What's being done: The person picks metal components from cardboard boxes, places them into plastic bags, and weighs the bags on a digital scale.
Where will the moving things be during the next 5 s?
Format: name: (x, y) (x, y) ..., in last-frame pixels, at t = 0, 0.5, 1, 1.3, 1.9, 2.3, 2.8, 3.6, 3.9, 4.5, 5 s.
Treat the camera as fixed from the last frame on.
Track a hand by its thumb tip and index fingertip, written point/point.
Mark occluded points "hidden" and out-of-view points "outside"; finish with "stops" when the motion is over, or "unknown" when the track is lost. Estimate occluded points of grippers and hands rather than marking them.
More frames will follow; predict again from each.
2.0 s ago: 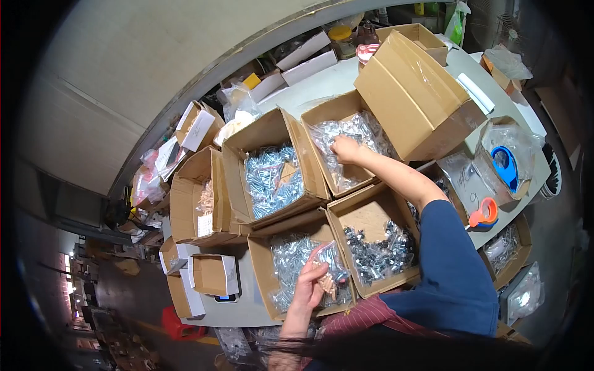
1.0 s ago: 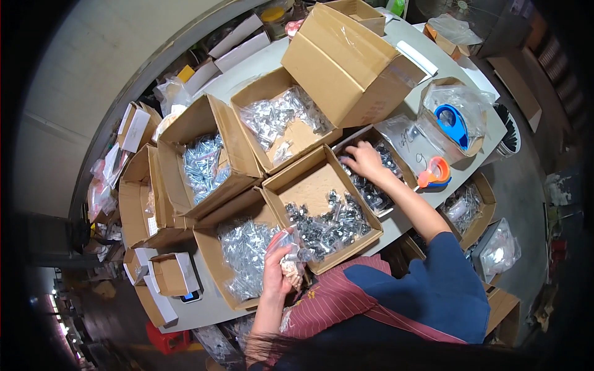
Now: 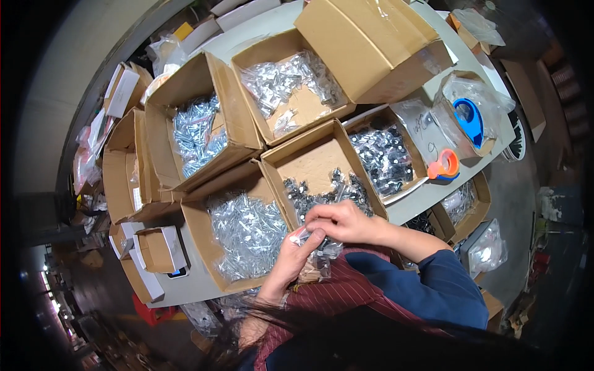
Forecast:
small bag of wooden dowels: (310, 271) (293, 276) (291, 288) (263, 302) (205, 299) (153, 261) (153, 255) stops
small bag of black and white parts: (311, 238) (287, 245) (282, 260) (252, 283) (197, 283) (146, 251) (164, 248) stops
small bag of dark metal clips: hidden (320, 191) (283, 257) hidden hidden hidden (157, 239) stops
small bag of silver nails: hidden hidden (249, 220) (245, 242) (194, 272) (188, 259) (194, 243) (156, 247) stops
clear zip bag: hidden hidden (203, 261) (203, 261) (203, 261) (203, 261) (203, 261) (206, 249) (181, 272) (179, 287) (199, 292)
left hand: (318, 231)/(323, 225) (280, 242)/(283, 231) (286, 267)/(279, 250) (240, 284)/(236, 275) (186, 282)/(179, 273) (137, 249)/(133, 241) (207, 254)/(201, 242) (226, 257)/(222, 252) (183, 271)/(187, 268) (168, 295)/(169, 294) (181, 308)/(175, 305)
right hand: (314, 227)/(310, 221) (316, 187)/(321, 180) (248, 219)/(250, 204) (238, 228)/(242, 228) (214, 244)/(212, 243) (236, 240)/(235, 238) (241, 232)/(242, 230) (242, 236)/(241, 231) (227, 252)/(223, 244) (203, 285)/(204, 281) (216, 288)/(222, 287)

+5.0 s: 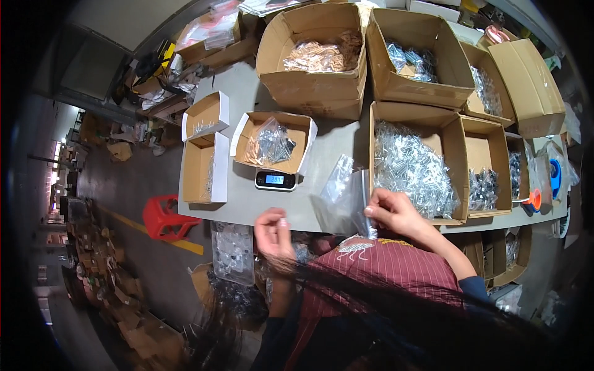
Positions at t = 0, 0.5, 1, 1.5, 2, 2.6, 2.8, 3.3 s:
small bag of silver nails: (273, 140) (273, 140) (273, 140) (273, 140) (275, 142) (265, 131) (260, 169) (284, 197)
clear zip bag: (345, 206) (314, 221) (285, 215) (268, 209) (276, 207) (291, 195) (297, 196) (285, 199)
left hand: (285, 221)/(278, 213) (322, 231)/(325, 238) (288, 224)/(285, 227) (258, 212)/(261, 205) (262, 201)/(262, 202) (277, 190)/(277, 194) (277, 194)/(280, 196) (280, 196)/(286, 196)
right hand: (367, 210)/(373, 212) (326, 240)/(337, 244) (303, 222)/(310, 218) (295, 206)/(283, 192) (291, 147)/(288, 134) (296, 137)/(282, 127) (284, 165)/(282, 159) (300, 197)/(290, 193)

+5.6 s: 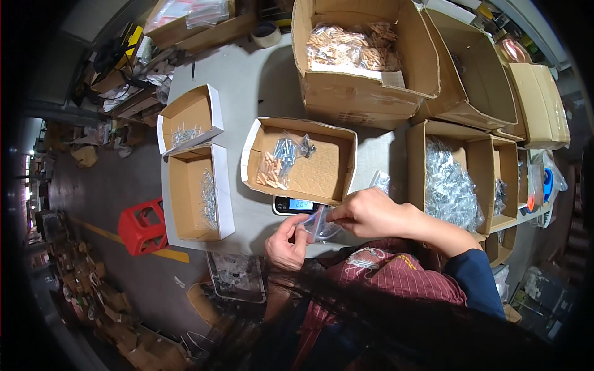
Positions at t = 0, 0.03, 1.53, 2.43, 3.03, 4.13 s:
small bag of wooden dowels: (270, 170) (270, 170) (270, 170) (330, 212) (323, 242) hidden
small bag of blue screws: (286, 152) (286, 152) (286, 152) (286, 152) (286, 152) (325, 221)
left hand: (300, 227)/(305, 218) (300, 227)/(305, 218) (310, 231)/(305, 208) (301, 225)/(293, 203) (307, 241)/(298, 216) (306, 238)/(290, 215)
right hand: (340, 219)/(329, 212) (339, 216)/(328, 210) (306, 182)/(303, 176) (360, 214)/(353, 211) (318, 224)/(312, 226) (335, 227)/(316, 216)

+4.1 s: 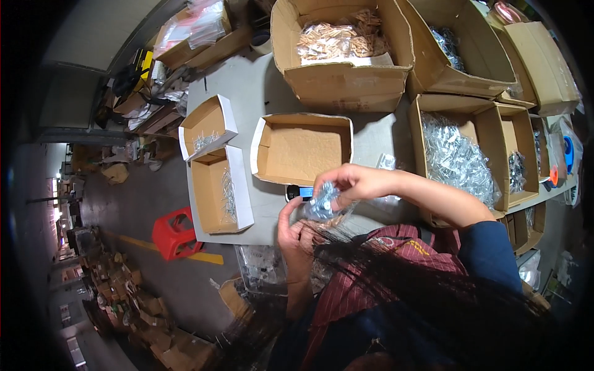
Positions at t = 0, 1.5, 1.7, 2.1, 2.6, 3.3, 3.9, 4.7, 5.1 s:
clear zip bag: (328, 215) (392, 209) (398, 208) (396, 212) (417, 235) (393, 239) (403, 246) (394, 239) (396, 237)
left hand: (309, 220)/(296, 200) (376, 212)/(360, 190) (378, 212)/(372, 196) (358, 230)/(357, 203) (359, 238)/(359, 209) (349, 222)/(349, 217) (364, 226)/(360, 223) (341, 222)/(340, 219) (339, 218)/(338, 216)
right hand: (334, 207)/(315, 198) (398, 186)/(398, 182) (396, 178)/(397, 176) (405, 168)/(394, 162) (405, 214)/(402, 206) (405, 224)/(409, 217) (398, 225)/(397, 212) (402, 224)/(405, 212) (409, 225)/(410, 215)

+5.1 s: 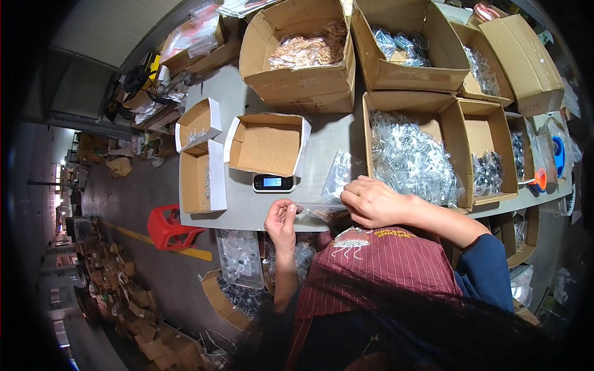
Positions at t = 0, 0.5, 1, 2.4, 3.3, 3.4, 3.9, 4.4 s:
clear zip bag: (321, 213) (316, 221) (285, 234) (335, 269) (335, 269) (335, 269) (335, 269) hidden
left hand: (292, 205)/(292, 204) (323, 229)/(324, 202) (288, 246)/(292, 238) (340, 266)/(346, 265) (330, 264)/(332, 262) (322, 268)/(324, 266) (280, 255)/(273, 251) (249, 80)/(239, 69)
right hand: (353, 213)/(353, 202) (323, 224)/(323, 221) (327, 273)/(367, 256) (384, 336)/(396, 313) (482, 291)/(504, 267) (494, 290)/(517, 264) (531, 262)/(552, 248) unknown

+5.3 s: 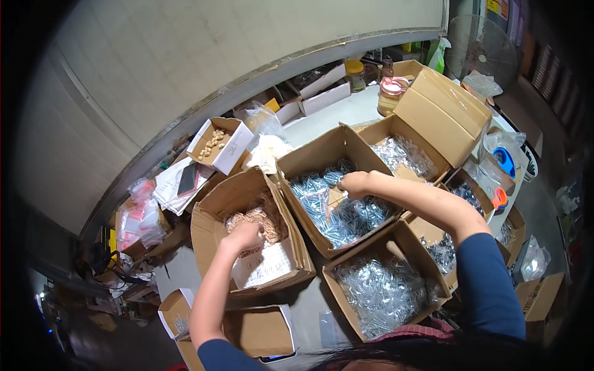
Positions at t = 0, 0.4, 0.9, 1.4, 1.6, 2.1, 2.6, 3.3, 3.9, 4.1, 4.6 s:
small bag of wooden dowels: (251, 234) (300, 278) (373, 275) (414, 263) (416, 265) (442, 261) (446, 263) (449, 260) (452, 270) stops
small bag of blue screws: (342, 197) (332, 201) (358, 223) (407, 272) (410, 275) (436, 269) (440, 269) (445, 268) (444, 280) stops
small bag of silver fittings: hidden hidden hidden (382, 187) (382, 182) (433, 262) (438, 263) (441, 262) hidden hidden hidden
small bag of black and white parts: hidden hidden hidden hidden hidden hidden (453, 201) (474, 195) (438, 265) (432, 269) (430, 265)
small bag of dark metal clips: hidden hidden hidden hidden hidden hidden hidden hidden hidden (408, 243) (442, 238)
left hand: (254, 241)/(257, 234) (288, 268)/(294, 250) (344, 275)/(354, 256) (397, 263)/(399, 260) (398, 266)/(403, 264) (430, 258)/(429, 253) (434, 261)/(435, 256) (438, 260)/(438, 253) (440, 270)/(434, 260) (435, 274)/(430, 263) (433, 267)/(428, 259)
right hand: (348, 197)/(344, 192) (341, 206)/(342, 200) (373, 222)/(368, 219) (388, 191)/(383, 184) (385, 180)/(385, 180) (447, 227)/(443, 233) (454, 203)/(451, 197) (478, 186)/(475, 184) (432, 234)/(429, 241) (417, 247)/(407, 237) (451, 227)/(440, 230)

